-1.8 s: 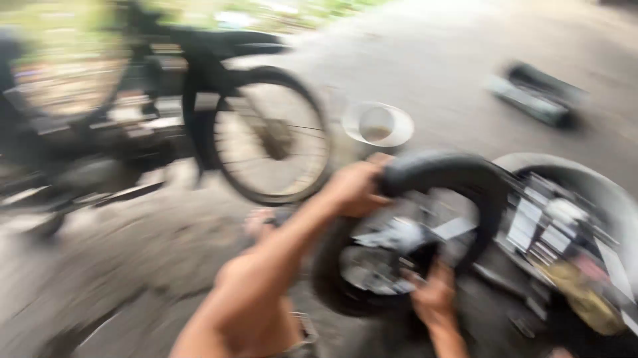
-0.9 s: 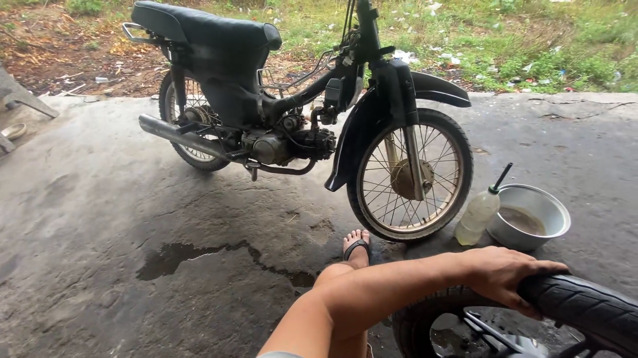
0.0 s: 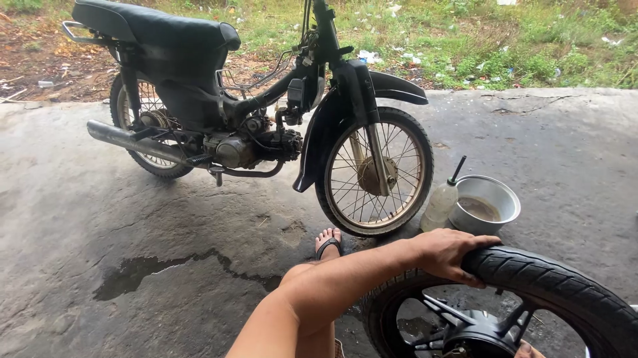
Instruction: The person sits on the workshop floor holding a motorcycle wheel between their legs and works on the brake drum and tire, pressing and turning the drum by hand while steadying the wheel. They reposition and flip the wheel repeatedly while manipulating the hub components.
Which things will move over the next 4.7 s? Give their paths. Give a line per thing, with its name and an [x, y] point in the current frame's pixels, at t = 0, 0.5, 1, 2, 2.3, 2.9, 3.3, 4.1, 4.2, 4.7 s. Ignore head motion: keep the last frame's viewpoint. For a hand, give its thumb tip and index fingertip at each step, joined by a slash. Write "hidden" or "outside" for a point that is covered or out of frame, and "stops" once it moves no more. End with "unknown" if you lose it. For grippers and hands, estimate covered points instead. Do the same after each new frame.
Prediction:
black motorcycle wheel with red rim stripe: [498, 320] [497, 319] [504, 333] [509, 351] [506, 351] [515, 356] [515, 357] outside outside outside
round brake drum plate with lever: [477, 346] [481, 346] outside [462, 345] [460, 344] [467, 344] [467, 345] [472, 348] stops
left hand: [476, 287]/[500, 237] [480, 291]/[505, 241] [479, 296]/[511, 246] [424, 278]/[436, 268] [428, 310]/[434, 296] outside/[446, 302] outside/[453, 303] outside/[450, 301] outside/[449, 300] outside/[454, 304]

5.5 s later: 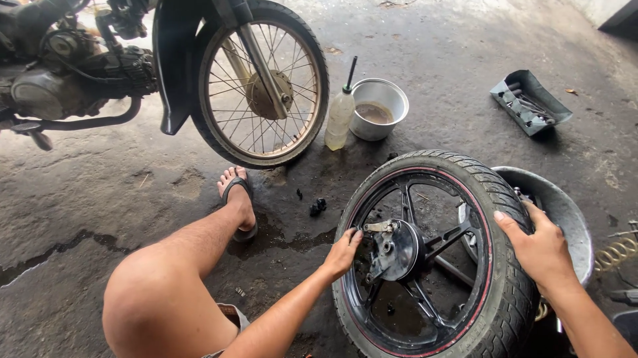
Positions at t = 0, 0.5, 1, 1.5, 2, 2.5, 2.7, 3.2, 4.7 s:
round brake drum plate with lever: [394, 250] [399, 253] [387, 254] stops
left hand: [366, 237]/[352, 225] [367, 279]/[360, 269] [363, 269]/[362, 264] [378, 245]/[370, 218] [381, 242]/[374, 225] [381, 241]/[373, 225] stops
right hand: [500, 215]/[527, 203] [516, 224]/[529, 219] [492, 223]/[518, 211] [469, 227]/[510, 204] [467, 226]/[508, 203] [466, 225]/[508, 201] [465, 224]/[506, 200] [461, 224]/[505, 203] [459, 223]/[501, 201]

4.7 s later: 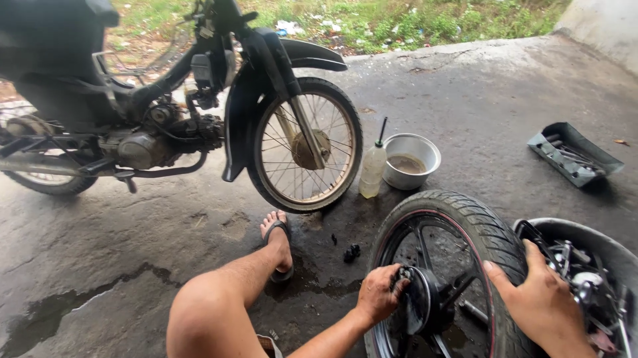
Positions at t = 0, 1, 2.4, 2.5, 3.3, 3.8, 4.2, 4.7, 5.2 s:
black motorcycle wheel with red rim stripe: [451, 295] [458, 310] [456, 314] [456, 315] [451, 313] [453, 308] [453, 309] [450, 308] [459, 310]
left hand: [405, 279]/[397, 263] [405, 340]/[392, 268] [407, 343]/[413, 269] [407, 343]/[413, 268] [411, 340]/[421, 266] [408, 337]/[412, 264] [410, 336]/[411, 264] [408, 336]/[408, 262] [408, 337]/[415, 265]
right hand: [486, 263]/[531, 241] [501, 262]/[541, 240] [487, 269]/[532, 243] [486, 268]/[531, 242] [479, 265]/[527, 242] [476, 264]/[524, 237] [478, 265]/[525, 237] [477, 265]/[525, 237] [472, 265]/[516, 237]

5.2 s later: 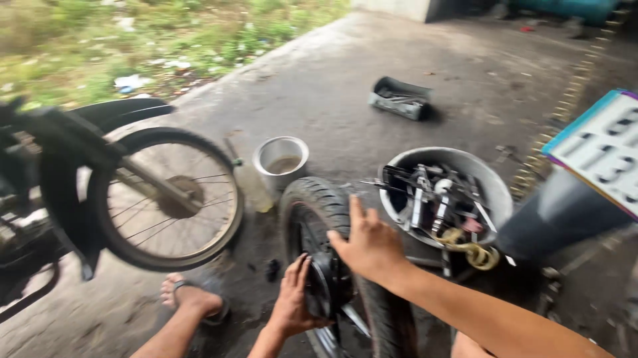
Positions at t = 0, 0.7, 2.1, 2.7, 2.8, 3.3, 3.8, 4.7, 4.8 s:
right hand: [328, 237]/[354, 195] [335, 236]/[363, 197] [341, 236]/[368, 197] [341, 236]/[368, 197] [341, 236]/[368, 196] [344, 241]/[368, 193] [342, 240]/[365, 193] stops

